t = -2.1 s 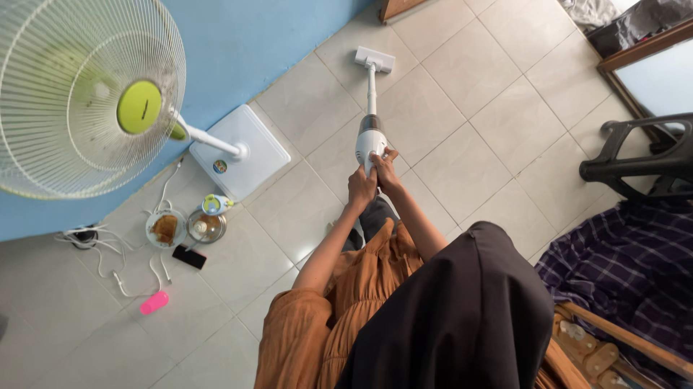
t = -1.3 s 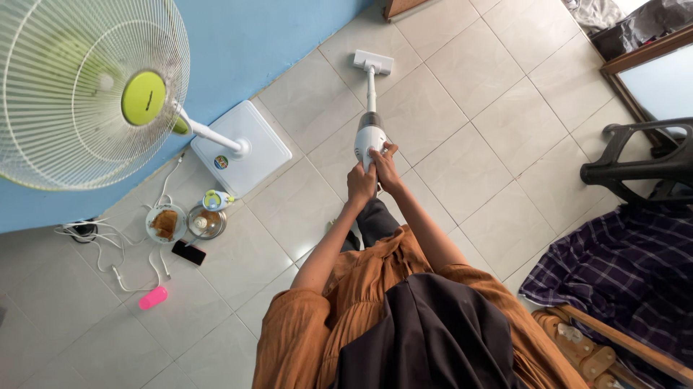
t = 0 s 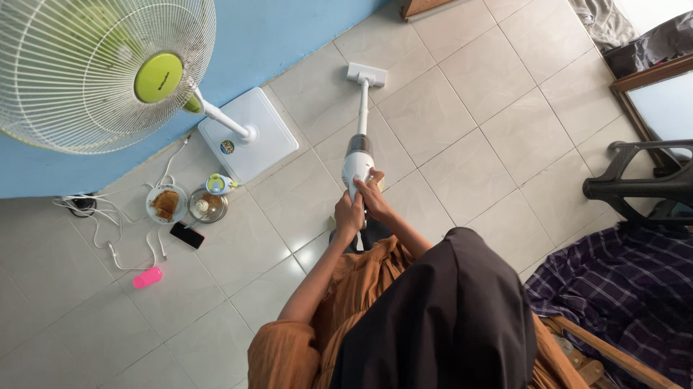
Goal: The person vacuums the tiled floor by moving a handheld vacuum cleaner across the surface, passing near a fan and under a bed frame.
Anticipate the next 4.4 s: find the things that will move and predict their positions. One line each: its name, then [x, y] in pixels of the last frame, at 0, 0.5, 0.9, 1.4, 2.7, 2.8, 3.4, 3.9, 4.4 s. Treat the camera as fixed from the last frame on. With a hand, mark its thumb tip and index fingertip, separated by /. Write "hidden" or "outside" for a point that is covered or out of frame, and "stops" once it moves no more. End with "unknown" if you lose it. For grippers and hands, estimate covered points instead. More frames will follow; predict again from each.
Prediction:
white stick vacuum cleaner: [360, 152] [359, 130] [363, 104] [347, 129] [372, 72] [375, 69] [379, 80] [361, 127] [361, 133]
left hand: [358, 191]/[359, 195] [364, 165]/[364, 170] [369, 132]/[370, 139] [346, 164]/[346, 170] [353, 91]/[353, 103] [357, 88]/[356, 100] [361, 101]/[359, 113] [344, 168]/[350, 162] [349, 165]/[349, 172]
right hand: [358, 179]/[370, 172] [361, 155]/[373, 147] [366, 126]/[376, 120] [345, 155]/[358, 150] [358, 97]/[371, 104] [361, 93]/[374, 100] [368, 100]/[378, 107] [353, 149]/[366, 153] [356, 158]/[369, 158]

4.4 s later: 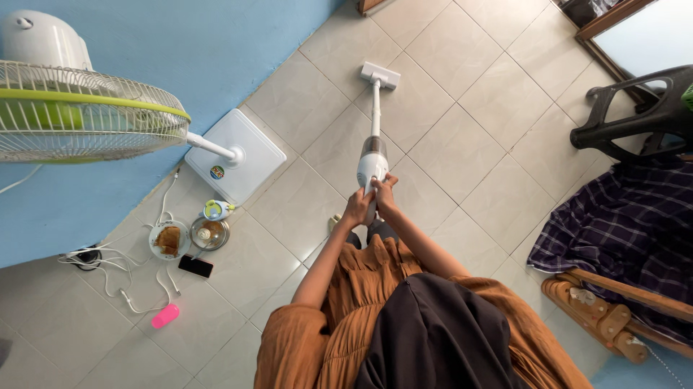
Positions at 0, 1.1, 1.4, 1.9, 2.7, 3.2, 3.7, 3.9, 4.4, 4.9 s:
white stick vacuum cleaner: [374, 153] [324, 212] [349, 195] [427, 129] [407, 126] [359, 186] [406, 184] [434, 175] [485, 143] [458, 156]
left hand: [371, 190]/[372, 196] [304, 273]/[305, 261] [332, 247]/[332, 237] [416, 165]/[412, 162] [384, 165]/[382, 161] [326, 230]/[321, 224] [379, 226]/[373, 223] [409, 216]/[406, 211] [474, 177]/[471, 176] [442, 189]/[439, 189]
right hand: [375, 179]/[387, 175] [311, 243]/[325, 235] [336, 227]/[348, 218] [414, 164]/[420, 155] [392, 168]/[394, 158] [322, 220]/[318, 202] [373, 220]/[373, 203] [405, 207]/[404, 195] [472, 174]/[478, 162] [441, 178]/[455, 174]

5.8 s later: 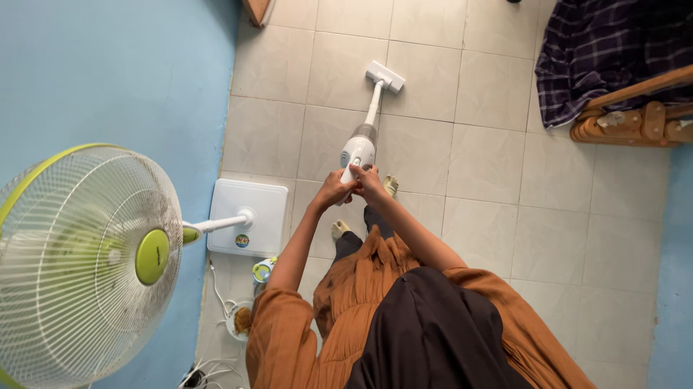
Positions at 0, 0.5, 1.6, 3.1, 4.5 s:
white stick vacuum cleaner: [363, 138] [405, 85] [399, 109] [487, 88] [500, 131]
left hand: [358, 180]/[357, 181] [401, 121]/[398, 125] [387, 146]/[385, 150] [478, 122]/[472, 124] [482, 159]/[476, 162]
right hand: [354, 165]/[365, 166] [396, 109]/[407, 115] [387, 131]/[390, 138] [476, 101]/[471, 115] [476, 146]/[475, 160]

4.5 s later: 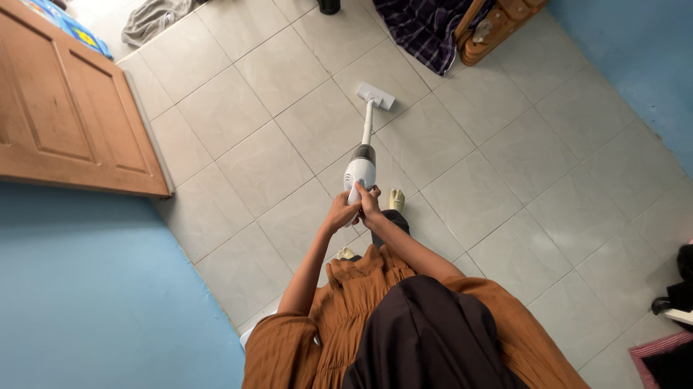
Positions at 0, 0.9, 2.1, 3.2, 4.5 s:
white stick vacuum cleaner: [363, 161] [393, 129] [395, 164] [418, 157] [455, 133]
left hand: [363, 200]/[362, 203] [395, 163]/[392, 167] [384, 203]/[383, 204] [401, 193]/[399, 194] [442, 166]/[440, 169]
right hand: [358, 183]/[373, 186] [394, 145]/[393, 153] [385, 190]/[395, 192] [402, 177]/[407, 185] [444, 150]/[440, 157]

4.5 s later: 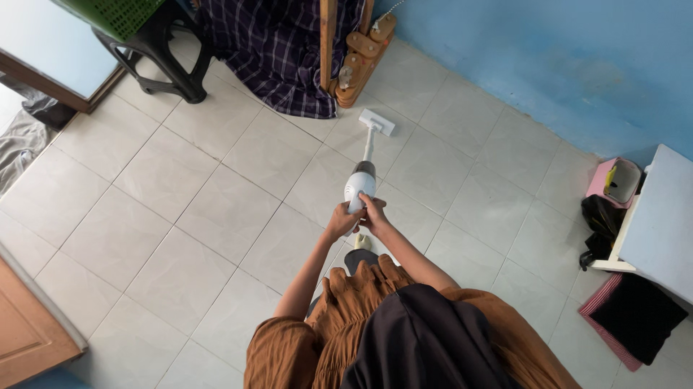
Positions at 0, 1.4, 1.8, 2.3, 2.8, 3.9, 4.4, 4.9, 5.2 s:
white stick vacuum cleaner: [364, 175] [362, 192] [376, 167] [400, 120] [402, 110] [378, 174] [394, 151] [405, 113] [410, 121]
left hand: [362, 212]/[362, 214] [351, 235]/[349, 235] [371, 208]/[367, 209] [398, 156]/[392, 159] [402, 144]/[396, 149] [373, 215]/[369, 217] [389, 188]/[385, 193] [400, 150]/[394, 153] [400, 159]/[396, 160]
right hand: [361, 193]/[362, 196] [357, 215]/[365, 218] [375, 188]/[383, 194] [400, 136]/[400, 144] [403, 125]/[394, 139] [375, 198]/[372, 206] [390, 174]/[385, 184] [402, 135]/[393, 147] [404, 144]/[395, 153]

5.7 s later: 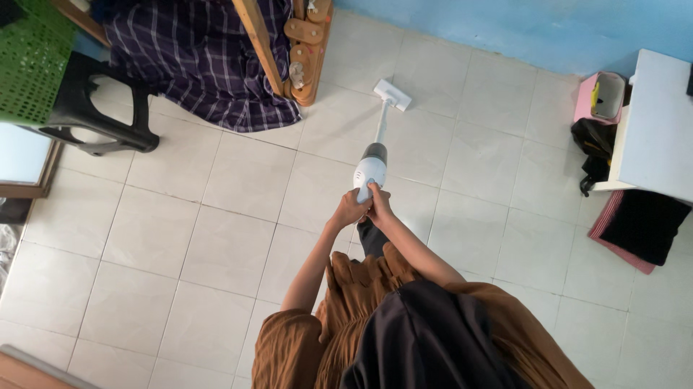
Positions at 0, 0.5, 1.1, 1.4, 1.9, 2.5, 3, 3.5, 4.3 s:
white stick vacuum cleaner: [374, 159] [369, 176] [389, 154] [391, 138] [378, 154] [351, 195] [361, 170] [370, 124] [372, 124]
left hand: [368, 200]/[364, 202] [364, 221]/[361, 222] [385, 194]/[382, 195] [384, 178]/[382, 179] [368, 195]/[367, 196] [347, 242]/[345, 242] [364, 212]/[359, 214] [383, 158]/[376, 162] [386, 159]/[376, 161]
right hand: [370, 182]/[363, 191] [366, 202]/[362, 206] [386, 176]/[380, 185] [386, 159]/[378, 171] [369, 176]/[363, 184] [346, 219]/[342, 224] [360, 193]/[360, 200] [374, 143]/[374, 155] [376, 143]/[375, 158]

